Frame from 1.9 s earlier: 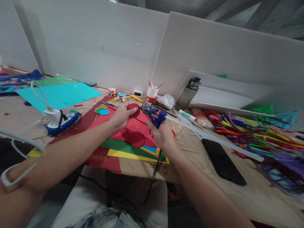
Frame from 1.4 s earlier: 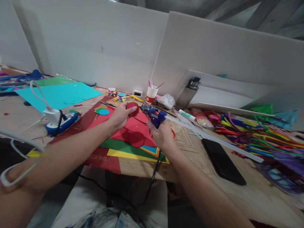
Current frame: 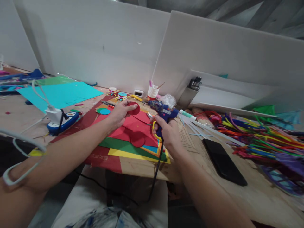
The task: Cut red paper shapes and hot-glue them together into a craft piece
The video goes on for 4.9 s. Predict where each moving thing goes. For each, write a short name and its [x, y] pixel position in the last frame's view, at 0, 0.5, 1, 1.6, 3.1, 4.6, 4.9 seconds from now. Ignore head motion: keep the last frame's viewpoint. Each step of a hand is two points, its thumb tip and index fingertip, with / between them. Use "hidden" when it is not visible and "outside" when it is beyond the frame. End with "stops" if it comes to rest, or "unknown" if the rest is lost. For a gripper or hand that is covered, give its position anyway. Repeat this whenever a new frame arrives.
blue hot glue gun: [165, 113] [165, 113] [164, 113] [162, 112] [173, 113] [168, 114] [169, 114]
red paper circle craft piece: [133, 108] [144, 118] [143, 119] [142, 120] [141, 124] [151, 116] [151, 116]
left hand: [139, 105]/[135, 104] [150, 115]/[143, 113] [151, 113]/[148, 118] [150, 114]/[146, 119] [149, 126]/[147, 126] [151, 108]/[140, 114] [138, 117]/[134, 119]
right hand: [155, 115]/[152, 121] [149, 116]/[154, 118] [149, 117]/[154, 120] [148, 117]/[152, 122] [162, 112]/[162, 115] [153, 115]/[158, 118] [154, 114]/[159, 118]

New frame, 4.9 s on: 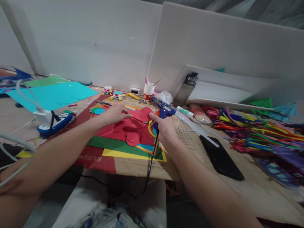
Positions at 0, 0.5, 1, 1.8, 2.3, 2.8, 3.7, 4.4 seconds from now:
blue hot glue gun: [164, 111] [159, 112] stops
left hand: [133, 116]/[129, 118] [146, 121]/[147, 109] [147, 122]/[145, 111] [145, 123]/[147, 107] [145, 121]/[145, 108] [146, 123]/[147, 110] [146, 119]/[146, 110] [142, 106]/[142, 116]

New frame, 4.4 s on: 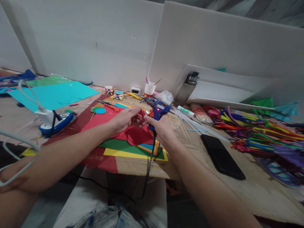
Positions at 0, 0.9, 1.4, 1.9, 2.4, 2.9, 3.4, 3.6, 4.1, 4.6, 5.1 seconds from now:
left hand: [143, 105]/[143, 115] [146, 123]/[147, 110] [149, 124]/[150, 109] [148, 124]/[151, 109] [149, 121]/[149, 117] [149, 120]/[148, 118] [150, 119]/[147, 120] [150, 119]/[147, 120] [150, 121]/[147, 122] [148, 123]/[149, 117] [148, 124]/[149, 112]

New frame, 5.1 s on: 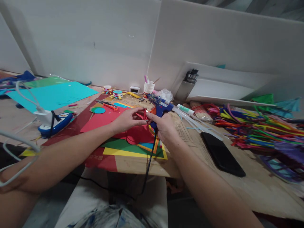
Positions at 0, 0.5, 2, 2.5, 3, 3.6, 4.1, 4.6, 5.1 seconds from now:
red paper circle craft piece: [143, 115] [132, 103] [130, 101] [131, 101] [129, 99] [143, 115] [143, 115] [140, 116] [147, 114]
left hand: [147, 123]/[148, 111] [139, 108]/[136, 101] [136, 106]/[133, 97] [136, 106]/[134, 97] [134, 103]/[130, 96] [145, 113]/[145, 116] [144, 110]/[143, 110] [142, 109]/[140, 110] [146, 115]/[145, 115]

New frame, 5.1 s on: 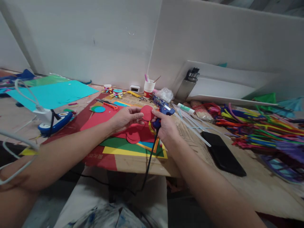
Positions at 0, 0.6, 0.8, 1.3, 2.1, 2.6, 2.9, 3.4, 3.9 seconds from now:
blue hot glue gun: [164, 110] [164, 110] [163, 110] [160, 109] stops
left hand: [146, 114]/[145, 114] [144, 107]/[138, 113] [144, 111]/[139, 111] [148, 118]/[141, 114] [146, 111]/[145, 113] [148, 116]/[143, 113] [148, 117]/[144, 113] [147, 116]/[141, 112] [148, 119]/[147, 114]
right hand: [150, 109]/[156, 113] [149, 109]/[156, 113] [149, 108]/[155, 112] [146, 109]/[151, 116] [146, 109]/[150, 113] [143, 110]/[147, 112] [144, 109]/[148, 111] [143, 111]/[147, 114] [145, 111]/[149, 116]

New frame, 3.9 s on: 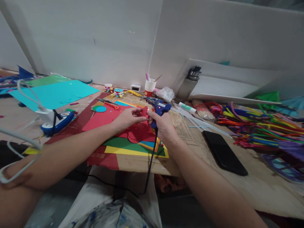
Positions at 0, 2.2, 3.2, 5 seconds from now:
blue hot glue gun: [160, 107] [168, 108] [168, 107] [175, 117]
red paper circle craft piece: [144, 112] [119, 118] [131, 121] [132, 106]
red paper circle cutouts: [134, 136] [134, 136] [134, 136] [133, 107]
left hand: [150, 118]/[148, 113] [116, 128]/[119, 119] [134, 123]/[130, 124] [136, 113]/[137, 103]
right hand: [147, 110]/[150, 115] [157, 107]/[158, 110] [156, 108]/[156, 110] [174, 113]/[179, 114]

